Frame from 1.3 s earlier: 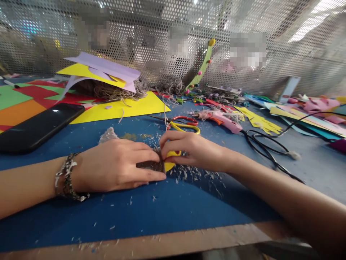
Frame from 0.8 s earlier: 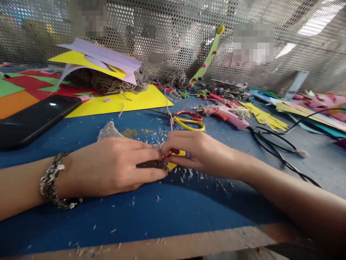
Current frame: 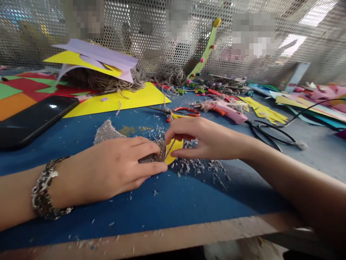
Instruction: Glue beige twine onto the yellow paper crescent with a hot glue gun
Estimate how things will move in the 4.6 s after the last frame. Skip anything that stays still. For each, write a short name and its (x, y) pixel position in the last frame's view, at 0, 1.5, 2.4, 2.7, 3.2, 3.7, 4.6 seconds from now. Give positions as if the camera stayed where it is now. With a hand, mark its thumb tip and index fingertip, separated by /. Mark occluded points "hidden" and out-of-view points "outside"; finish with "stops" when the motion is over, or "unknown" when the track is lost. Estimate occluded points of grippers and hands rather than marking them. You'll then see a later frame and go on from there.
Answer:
twine-wrapped yellow paper crescent: (143, 157) (135, 143) (125, 146) (125, 156) (125, 164) (125, 179) (117, 177)
beige twine strand: (171, 144) (166, 127) (161, 129) (158, 135) (154, 145) (161, 136) (160, 139)
left hand: (149, 169)/(167, 166) (141, 129)/(136, 134) (152, 153)/(138, 148) (155, 160)/(139, 160) (153, 164)/(140, 166) (145, 178)/(146, 172) (147, 182)/(144, 178)
right hand: (172, 153)/(168, 148) (167, 137)/(169, 145) (158, 146)/(166, 155) (154, 155)/(167, 163) (159, 155)/(149, 157) (154, 170)/(155, 174) (151, 175)/(152, 179)

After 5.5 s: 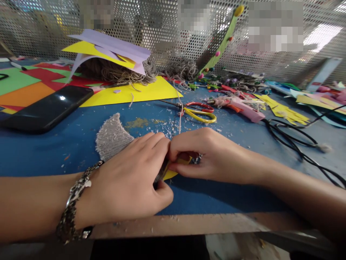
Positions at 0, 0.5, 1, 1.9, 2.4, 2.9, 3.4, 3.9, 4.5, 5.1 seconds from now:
twine-wrapped yellow paper crescent: (132, 165) (138, 166) (140, 159) (135, 161) (134, 161) (133, 149) (135, 135) (136, 126) (138, 121) (131, 103)
pink hot glue gun: (241, 107) (241, 107) (241, 107) (241, 107) (247, 99) (253, 91) (219, 87) (206, 93) (213, 77) (241, 56)
beige twine strand: (180, 130) (180, 127) (176, 135) (172, 140) (171, 139) (174, 127) (174, 124) (156, 122) (150, 118) (136, 89)
left hand: (158, 173)/(167, 166) (167, 173)/(167, 162) (166, 169)/(155, 177) (146, 196)/(146, 209) (140, 187)/(144, 194) (146, 163)/(149, 167) (143, 148)/(142, 150) (142, 127)/(136, 130) (136, 120)/(128, 131) (116, 89)/(95, 109)
right hand: (173, 164)/(178, 167) (169, 161)/(173, 164) (194, 119)/(192, 123) (239, 105)/(252, 107) unknown

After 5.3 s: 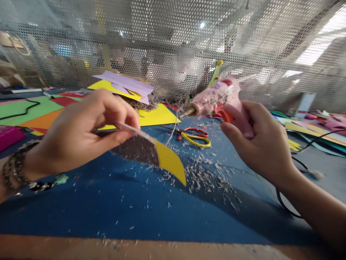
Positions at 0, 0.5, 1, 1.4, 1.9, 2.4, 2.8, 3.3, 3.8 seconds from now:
twine-wrapped yellow paper crescent: (135, 148) (141, 145) (130, 171) (135, 177) (135, 179) (134, 180) (137, 183) stops
pink hot glue gun: (221, 100) (207, 110) (211, 108) (201, 120) (200, 121) (197, 123) (190, 133) (188, 136) (187, 136)
beige twine strand: (172, 134) (172, 140) (171, 144) (168, 149) (168, 151) (167, 153) (166, 157) (164, 159) (164, 159)
left hand: (132, 130)/(116, 138) (148, 144)/(145, 127) (149, 151)/(143, 152) (156, 161)/(165, 162) (160, 160)/(163, 161) (158, 158)/(154, 162) (154, 164)/(154, 169) (156, 169)/(152, 174) (155, 169)/(151, 174)
right hand: (219, 122)/(227, 107) (211, 130)/(214, 120) (214, 126)/(219, 122) (206, 134)/(210, 127) (205, 136)/(207, 126) (204, 138)/(206, 128) (200, 146)/(198, 133) (198, 150)/(194, 133) (199, 148)/(194, 133)

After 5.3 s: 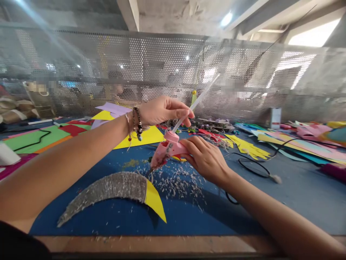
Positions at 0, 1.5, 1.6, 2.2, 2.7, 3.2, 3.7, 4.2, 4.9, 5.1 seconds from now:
twine-wrapped yellow paper crescent: (119, 185) (121, 186) (121, 187) (122, 192) (122, 193) (122, 191) stops
pink hot glue gun: (170, 147) (171, 149) (171, 150) (169, 155) (168, 156) (167, 156) (170, 151) (172, 147) (176, 143) (177, 143)
beige twine strand: hidden (149, 168) (148, 169) (142, 183) (142, 183) (147, 172) (148, 173) (150, 171) (151, 163) (151, 164)
left hand: (189, 114)/(192, 120) (135, 172)/(134, 176) (133, 174)/(131, 178) (134, 181)/(137, 188) (135, 181)/(138, 188) (135, 179)/(141, 183) (135, 177)/(146, 180) stops
right hand: (180, 154)/(180, 145) (173, 162)/(181, 155) (172, 163)/(181, 156) (173, 165)/(176, 157) (173, 166)/(174, 158) (173, 165)/(174, 158) (174, 161)/(181, 159) (176, 158)/(187, 157) (180, 153)/(191, 153) (180, 153)/(191, 153)

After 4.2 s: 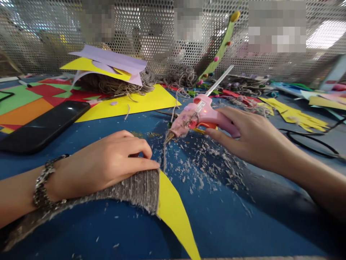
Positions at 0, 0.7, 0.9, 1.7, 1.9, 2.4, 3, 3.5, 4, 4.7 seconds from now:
twine-wrapped yellow paper crescent: (122, 191) (120, 191) (121, 190) (123, 193) (123, 194) (123, 193) (123, 193) (108, 194) (130, 144) (136, 159)
pink hot glue gun: (199, 113) (207, 107) (208, 107) (210, 105) (211, 104) (211, 103) (211, 104) (213, 101) (239, 79) (231, 86)
beige twine strand: (164, 153) (167, 142) (167, 142) (166, 141) (165, 140) (165, 140) (165, 141) (165, 143) (189, 118) (168, 131)
left hand: (143, 162)/(161, 167) (143, 168)/(161, 171) (143, 166)/(161, 170) (145, 168)/(162, 173) (145, 169)/(162, 164) (146, 169)/(162, 167) (147, 169)/(162, 171) (144, 191)/(138, 163) (162, 141)/(147, 140) (156, 179)/(165, 164)
right hand: (205, 131)/(226, 130) (213, 123)/(235, 124) (213, 124)/(237, 124) (216, 121)/(240, 121) (216, 120)/(240, 120) (216, 120)/(241, 120) (216, 119)/(241, 120) (218, 117)/(243, 118) (242, 98)/(265, 104) (232, 104)/(255, 108)

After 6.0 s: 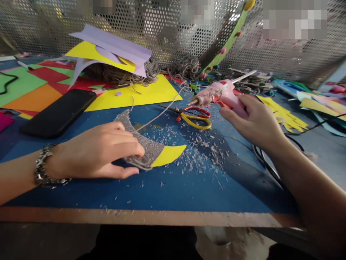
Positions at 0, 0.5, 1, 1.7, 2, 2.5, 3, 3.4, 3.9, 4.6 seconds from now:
twine-wrapped yellow paper crescent: (139, 147) (135, 143) (133, 142) stops
pink hot glue gun: (221, 95) (216, 98) (198, 127) (186, 135) (186, 134) (188, 132) (189, 131) (192, 130) (194, 129) (198, 125)
beige twine strand: (150, 123) (133, 174) (142, 174) (141, 169) stops
left hand: (138, 165)/(137, 160) (128, 170)/(112, 179) (137, 169)/(133, 172) (136, 169)/(134, 171) (134, 170)/(130, 176) (134, 170)/(126, 180) stops
right hand: (220, 110)/(234, 112) (215, 113)/(236, 116) (201, 142)/(209, 125) (191, 151)/(191, 130) (192, 150)/(192, 131) (194, 148)/(193, 130) (195, 146)/(197, 129) (197, 144)/(200, 128) (199, 142)/(202, 126) (203, 138)/(207, 122)

